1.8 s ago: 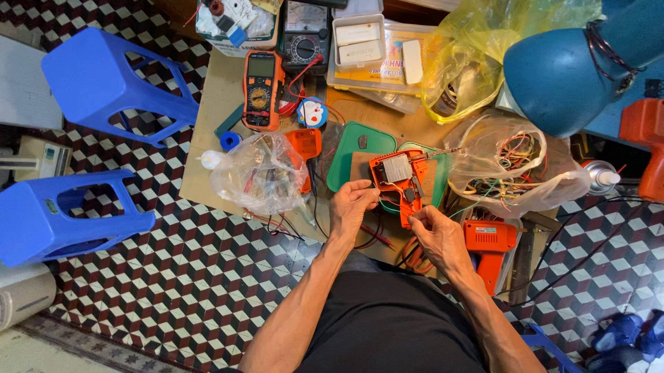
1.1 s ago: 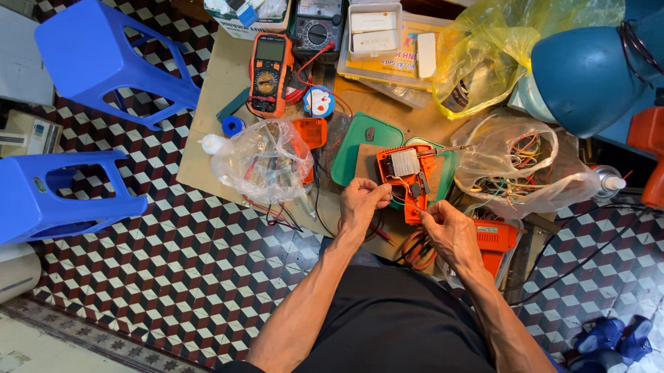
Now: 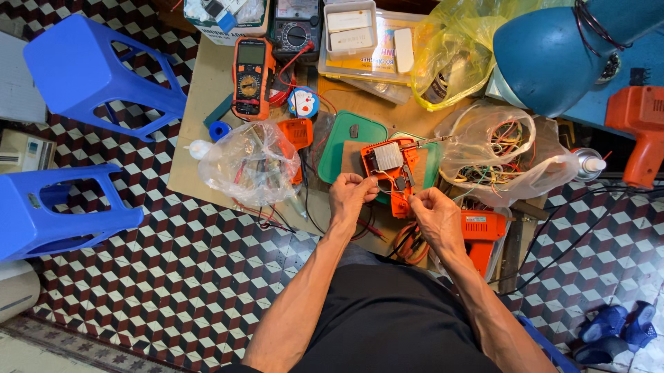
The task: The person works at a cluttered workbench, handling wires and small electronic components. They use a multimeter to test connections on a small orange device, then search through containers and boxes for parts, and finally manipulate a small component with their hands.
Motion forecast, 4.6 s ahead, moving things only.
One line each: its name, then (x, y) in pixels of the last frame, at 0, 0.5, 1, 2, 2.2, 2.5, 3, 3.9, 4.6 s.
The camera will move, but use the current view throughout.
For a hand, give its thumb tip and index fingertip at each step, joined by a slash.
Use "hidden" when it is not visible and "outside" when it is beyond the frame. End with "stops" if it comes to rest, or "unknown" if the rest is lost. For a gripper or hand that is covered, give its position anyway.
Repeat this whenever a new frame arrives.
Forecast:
thin green wire: hidden hidden (396, 187) (385, 202) (387, 201) (389, 207) (388, 211) (401, 226) (443, 175)
left hand: (374, 177)/(361, 178) (376, 178)/(362, 178) (376, 177)/(364, 178) (352, 189)/(353, 192) (369, 195)/(371, 190) (374, 188)/(378, 188) (379, 191)/(377, 189) (386, 182)/(380, 181) (385, 181)/(381, 179)
right hand: (413, 197)/(414, 206) (413, 193)/(410, 199) (410, 191)/(407, 194) (411, 202)/(412, 198) (413, 204)/(412, 203) (416, 209)/(414, 207) (414, 213)/(412, 210) (420, 231)/(417, 229) (453, 188)/(447, 188)

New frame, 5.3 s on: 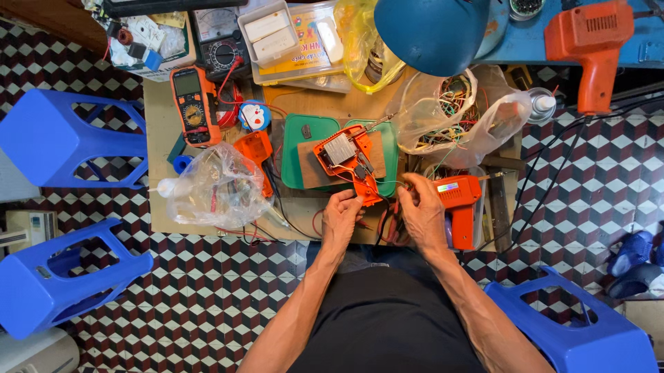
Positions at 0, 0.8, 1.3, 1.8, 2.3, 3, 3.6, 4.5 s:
opened orange soldering gun with exposed transformer: (347, 157) (350, 159) (351, 158) (352, 157) (341, 163) (361, 173) stops
black power cord: (382, 226) (382, 226) (381, 227) (379, 227) (373, 233) (375, 237) (394, 315) outside
left hand: (360, 198)/(354, 193) (367, 193)/(368, 193) (366, 192)/(367, 194) (354, 198)/(359, 202) (352, 221)/(351, 213) (385, 229)/(382, 239) (388, 230)/(386, 237) (387, 273)/(388, 254)
right hand: (400, 188)/(404, 174) (393, 206)/(383, 217) (378, 212)/(375, 218) (386, 208)/(378, 218) (377, 215)/(369, 221) (378, 247)/(377, 245) outside outside

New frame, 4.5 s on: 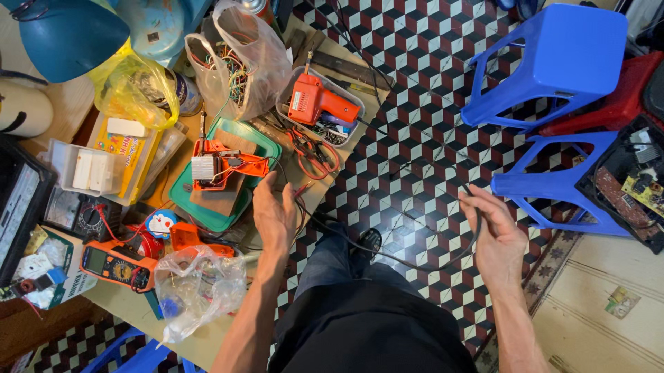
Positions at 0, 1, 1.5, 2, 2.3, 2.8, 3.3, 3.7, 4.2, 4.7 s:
black power cord: (420, 266) (427, 248) (437, 219) (399, 184) (362, 205) (331, 190) (291, 156) (294, 151) (291, 157) (286, 156)
left hand: (289, 182)/(271, 174) (398, 295)/(409, 287) (409, 214)/(425, 206) (412, 184)/(427, 171) (351, 243)/(357, 230) (295, 198)/(302, 194) (277, 170)/(280, 164) (281, 172)/(280, 166) (289, 162)/(288, 160) (282, 153)/(289, 155)
right hand: (468, 210)/(465, 197) (412, 196)/(402, 197) (416, 247)/(405, 239) (414, 259)/(413, 254) (393, 264)/(378, 252) (353, 209)/(351, 204) (305, 153)/(308, 151) (307, 148)/(307, 144) (301, 176)/(294, 166) (298, 174)/(292, 155)

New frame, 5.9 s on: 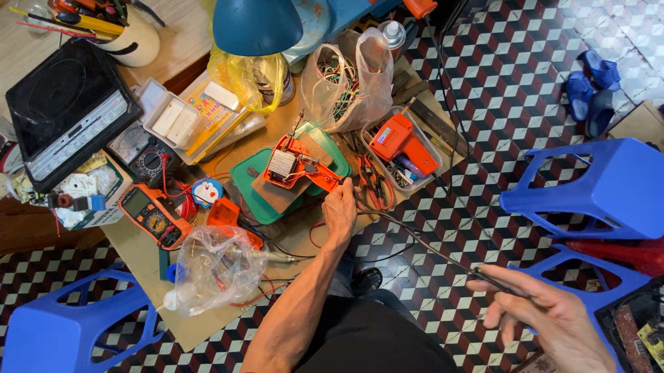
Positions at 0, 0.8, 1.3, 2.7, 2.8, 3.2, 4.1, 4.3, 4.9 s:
black power cord: (420, 240) (478, 235) (380, 192) (365, 207) (365, 204) (352, 206) (357, 205) (356, 202) (350, 212)
closed orange soldering gun with label: (399, 141) (399, 141) (399, 141) (455, 116) (493, 80) outside outside outside hidden
bunch of hand tools with green screwdriver and pink toothbrush: hidden hidden hidden hidden (417, 155) (417, 155) (417, 155) (417, 155) (404, 162)
left hand: (348, 179)/(358, 192) (344, 182)/(353, 197) (354, 199)/(357, 197) (361, 190)/(355, 183) (359, 191)/(353, 185) (354, 192)/(347, 188) (356, 190)/(350, 187) (354, 187)/(347, 183) (345, 200)/(339, 193)
right hand: (504, 296)/(488, 273) outside (544, 273)/(538, 265) (473, 141)/(476, 108) (501, 111)/(513, 75) outside outside (457, 66)/(454, 67) (402, 161)/(411, 141)

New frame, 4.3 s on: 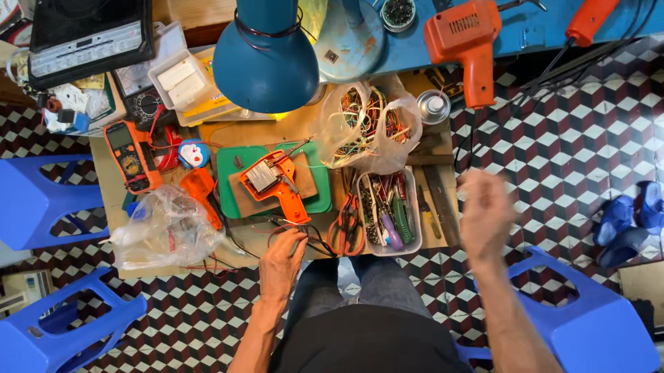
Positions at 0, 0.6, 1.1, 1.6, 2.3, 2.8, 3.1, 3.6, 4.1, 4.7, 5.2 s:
bunch of hand tools with green screwdriver and pink toothbrush: (394, 220) (384, 219) (379, 215) (391, 223) (411, 236) stops
red cylindrical batteries: (388, 186) (388, 186) (388, 186) (388, 186) (388, 186) (388, 186) (404, 209) stops
left hand: (304, 240)/(300, 233) (286, 252)/(284, 242) (363, 240)/(355, 222) (361, 239)/(362, 231) (362, 241)/(362, 229) (384, 218)/(372, 189) (391, 231)/(388, 215) (385, 188)/(379, 183) (394, 201)/(384, 196) (395, 233)/(380, 217) (389, 233)/(375, 207)
right hand: (470, 180)/(470, 177) (380, 221)/(399, 207) (374, 222)/(391, 211) (384, 216)/(392, 211) (404, 233)/(414, 232) stops

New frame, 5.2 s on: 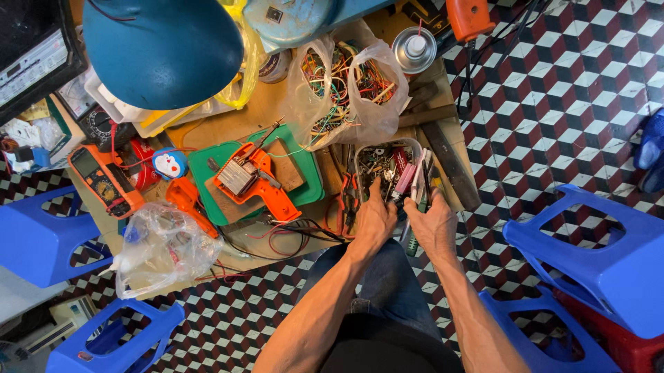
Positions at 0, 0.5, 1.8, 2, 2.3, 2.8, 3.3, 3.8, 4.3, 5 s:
bunch of hand tools with green screwdriver and pink toothbrush: (419, 197) (417, 200) (421, 199) (431, 216) (432, 235) (429, 237) (430, 242) (437, 250) (438, 254) (410, 184)
blue cylindrical capacitor: (397, 214) (397, 214) (397, 214) (397, 214) (397, 214) (397, 214) (397, 214) (406, 150) (397, 147) (397, 147)
red cylindrical batteries: (404, 172) (404, 172) (404, 172) (404, 172) (405, 171) (377, 159) stops
left hand: (390, 202)/(371, 175) (386, 187)/(371, 162) (374, 179)/(375, 167) (375, 180)/(369, 165) (406, 211)/(417, 198) (381, 210)/(380, 191) (403, 214)/(391, 187) (394, 170)/(394, 162) (382, 211)/(387, 203) (359, 263)/(362, 246)
right hand: (407, 200)/(420, 199) (405, 201)/(419, 201) (409, 200)/(414, 200) (420, 211)/(420, 212) (421, 230)/(422, 230) (418, 235)/(419, 236) (418, 241)/(419, 242) (424, 247)/(425, 247) (426, 250)/(427, 249) (401, 181)/(412, 172)

